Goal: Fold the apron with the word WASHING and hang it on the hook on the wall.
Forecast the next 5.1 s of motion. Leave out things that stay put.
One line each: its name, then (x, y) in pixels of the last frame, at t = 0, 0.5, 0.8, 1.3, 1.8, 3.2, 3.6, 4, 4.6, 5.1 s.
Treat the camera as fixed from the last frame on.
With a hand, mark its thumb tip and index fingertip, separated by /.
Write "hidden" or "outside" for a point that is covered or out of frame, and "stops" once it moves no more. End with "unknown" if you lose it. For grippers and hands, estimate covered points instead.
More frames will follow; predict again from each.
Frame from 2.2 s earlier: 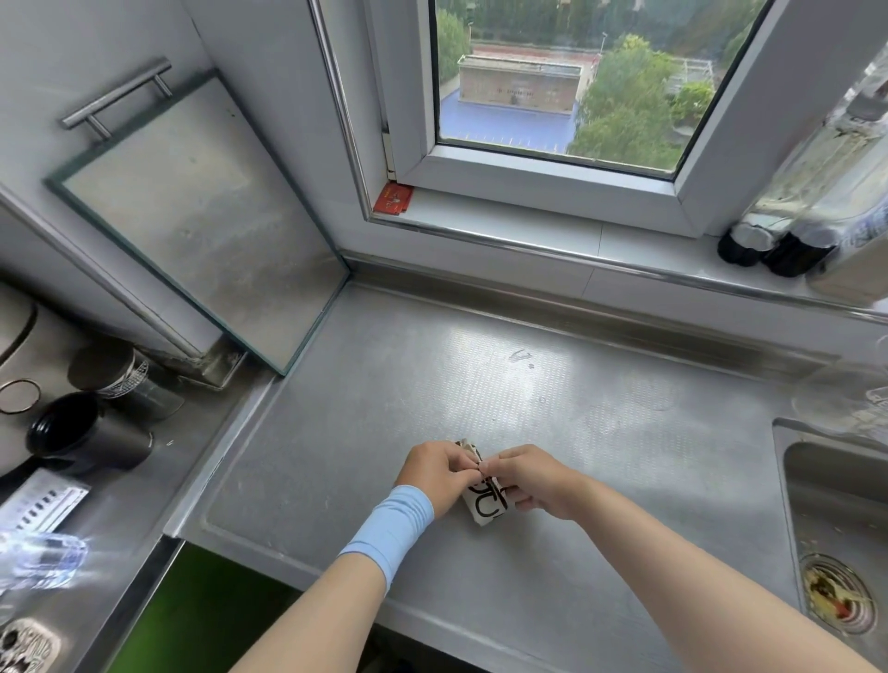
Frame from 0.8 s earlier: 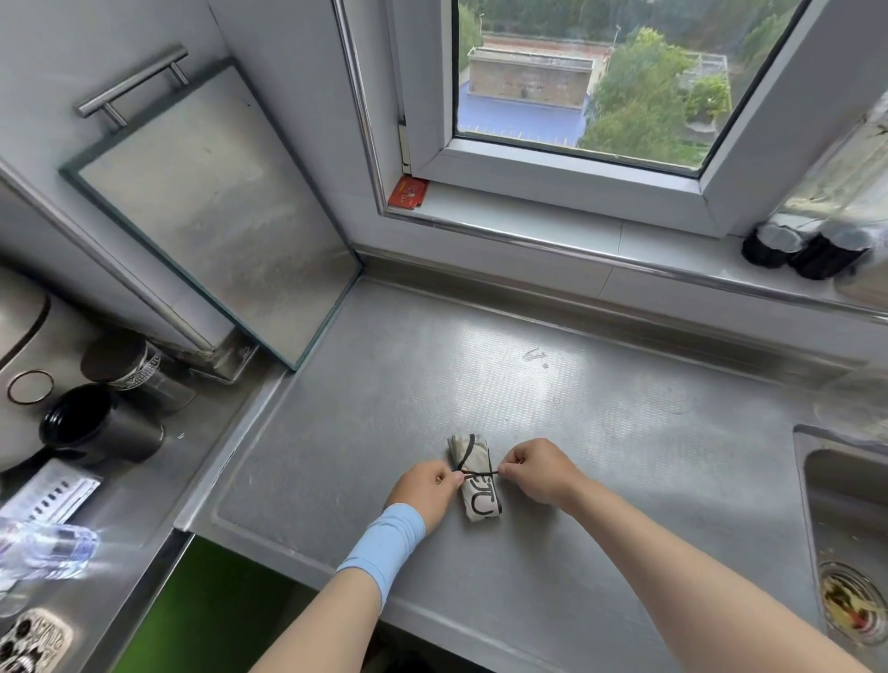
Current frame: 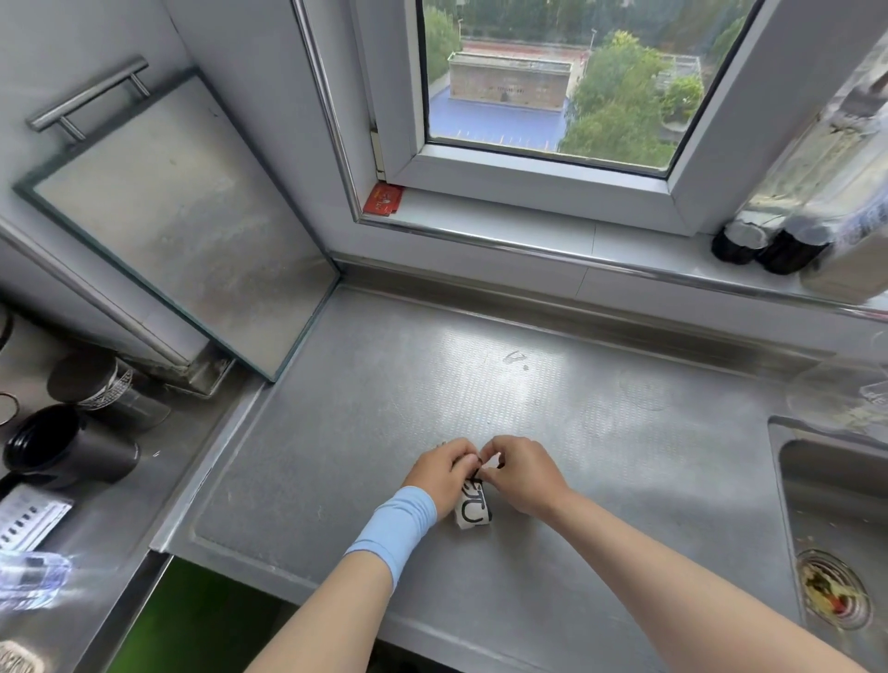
rolled beige apron with black lettering and straps: (473, 493) (470, 490) (470, 489) (476, 492) (467, 498) (472, 491) (466, 493) (468, 481) (468, 471) (471, 470)
left hand: (472, 457)/(479, 468) (475, 456)/(479, 464) (476, 462)/(480, 472) (485, 465)/(487, 476) (481, 480)/(482, 482) (470, 471)/(468, 473) (450, 472)/(452, 474) (445, 466)/(451, 470) (439, 464)/(449, 465) (445, 444)/(450, 447)
right hand: (477, 468)/(481, 465) (476, 457)/(480, 464) (482, 457)/(482, 463) (507, 463)/(498, 482) (484, 473)/(491, 482) (484, 475)/(483, 476) (486, 480)/(491, 488) (498, 484)/(500, 498) (490, 475)/(493, 489) (493, 464)/(497, 486)

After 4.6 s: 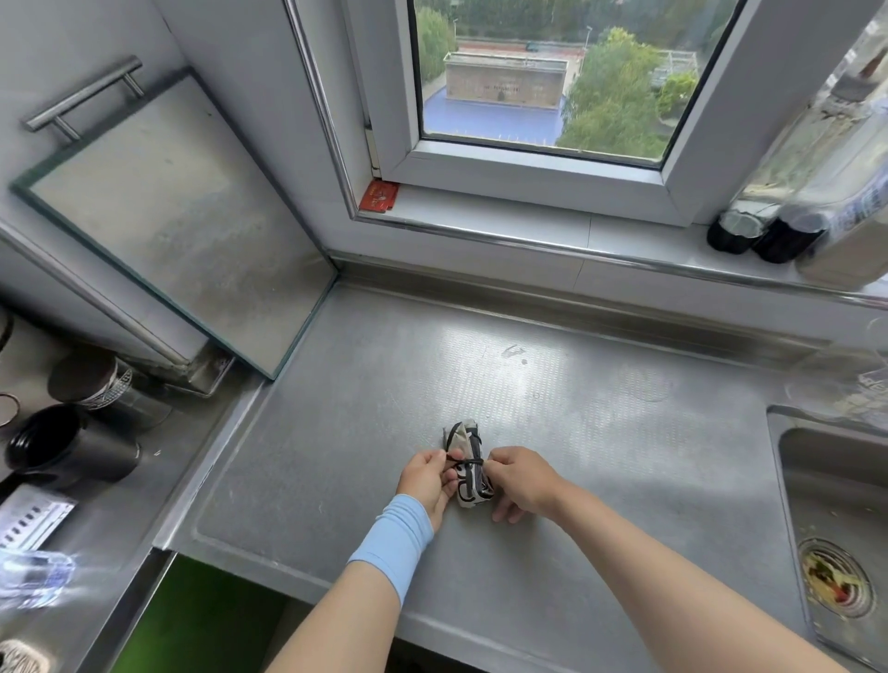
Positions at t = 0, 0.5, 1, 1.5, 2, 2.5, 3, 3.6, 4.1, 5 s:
rolled beige apron with black lettering and straps: (468, 465) (470, 463) (453, 424) (341, 288) outside outside hidden hidden hidden hidden
left hand: (438, 458)/(449, 459) (444, 438)/(449, 441) (453, 444)/(447, 404) (330, 303)/(363, 269) outside unknown
right hand: (490, 468)/(492, 481) (492, 457)/(496, 478) (463, 408)/(466, 419) (352, 265)/(334, 228) outside unknown

